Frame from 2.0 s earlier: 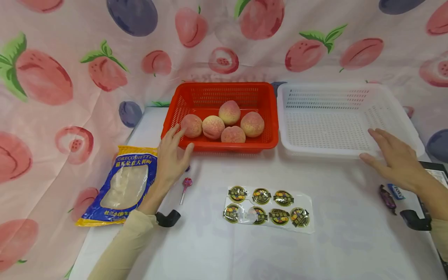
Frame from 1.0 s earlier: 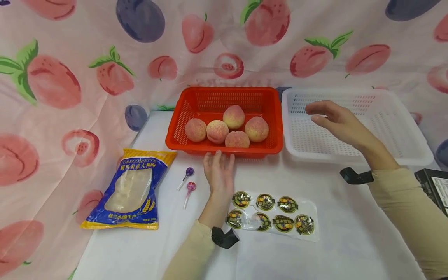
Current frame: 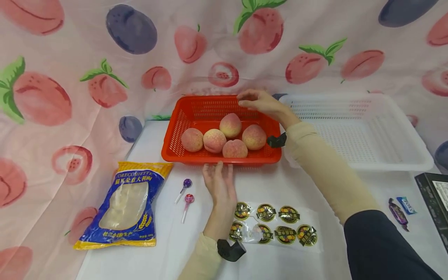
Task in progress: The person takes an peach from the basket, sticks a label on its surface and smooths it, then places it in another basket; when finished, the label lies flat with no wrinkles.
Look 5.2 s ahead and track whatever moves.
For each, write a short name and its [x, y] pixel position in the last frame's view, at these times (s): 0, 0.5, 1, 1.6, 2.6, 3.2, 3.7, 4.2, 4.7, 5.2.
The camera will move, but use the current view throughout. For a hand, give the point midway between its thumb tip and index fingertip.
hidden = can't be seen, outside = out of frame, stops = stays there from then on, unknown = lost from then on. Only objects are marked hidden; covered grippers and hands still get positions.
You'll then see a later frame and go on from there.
pink and yellow peach: [230, 125] [230, 125] [230, 125] [231, 122] [243, 113] [267, 141] [277, 170] [276, 184] stops
left hand: [217, 160] [218, 160] [219, 160] [219, 160] [219, 161] [219, 160] [219, 159] [219, 160] [236, 169] [257, 192]
right hand: [239, 102] [230, 112] [229, 122] [229, 118] [242, 107] [265, 136] [279, 166] [275, 180] [276, 180] [282, 178]

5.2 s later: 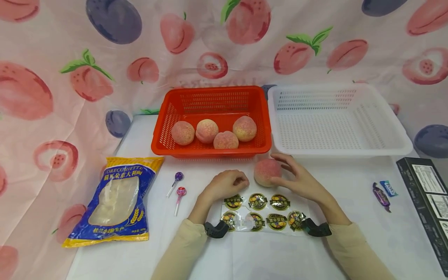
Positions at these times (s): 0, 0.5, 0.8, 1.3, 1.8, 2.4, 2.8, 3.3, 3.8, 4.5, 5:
round black and gold sticker: [297, 221] [297, 221] [297, 221] [296, 219] [294, 217] [280, 189] [270, 179] [267, 175] stops
left hand: [249, 183] [251, 188] [250, 188] [250, 189] [252, 190] [247, 173] [258, 164] [263, 167] stops
right hand: [272, 169] [293, 189] [292, 217] [293, 215] [295, 211] [286, 190] [273, 178] [272, 172] [274, 174] [275, 172] [278, 172]

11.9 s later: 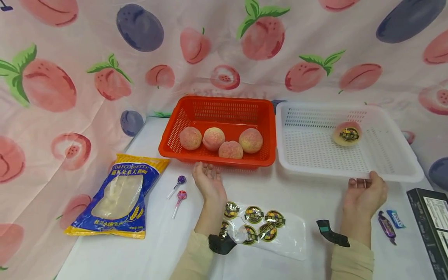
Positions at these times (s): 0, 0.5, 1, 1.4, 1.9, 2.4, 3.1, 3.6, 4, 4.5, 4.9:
pink and yellow peach: [251, 141] [251, 141] [251, 141] [251, 141] [251, 141] [251, 141] [251, 141] [250, 140] [249, 138] [244, 130] [246, 128]
left hand: [203, 162] [201, 157] [201, 156] [213, 157] [220, 159] stops

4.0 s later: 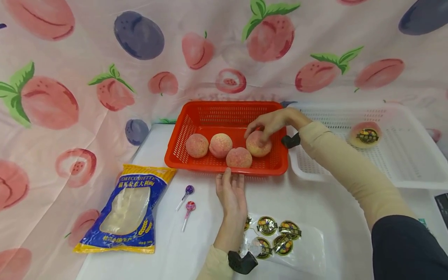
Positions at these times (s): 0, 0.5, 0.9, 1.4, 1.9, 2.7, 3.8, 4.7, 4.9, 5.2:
pink and yellow peach: [258, 144] [253, 138] [255, 136] [268, 148] [282, 171] [286, 205] [278, 199] stops
round black and gold sticker: [249, 222] [249, 222] [249, 222] [249, 222] [249, 222] [249, 222] [249, 222] [239, 216] [249, 216] [270, 217]
left hand: [229, 169] [229, 169] [229, 170] [229, 168] [229, 167] [229, 167] [238, 209] [234, 211] [241, 210] [262, 207]
right hand: [254, 142] [252, 134] [252, 132] [265, 141] [281, 163] [285, 196] [283, 189] [295, 197] [282, 207] [278, 215]

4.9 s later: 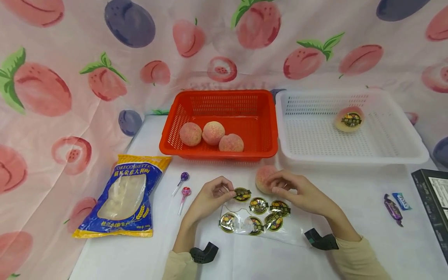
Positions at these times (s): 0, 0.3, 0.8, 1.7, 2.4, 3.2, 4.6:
pink and yellow peach: [268, 180] [268, 180] [268, 180] [270, 180] [269, 180] [271, 180] [280, 135]
round black and gold sticker: [242, 194] [261, 192] [269, 184] [269, 187] [266, 183] [270, 186] [280, 139]
left hand: [235, 192] [254, 188] [264, 174] [268, 177] [272, 178] [263, 176] [279, 129]
right hand: [272, 187] [269, 194] [280, 189] [271, 173] [272, 173] [275, 175] [378, 158]

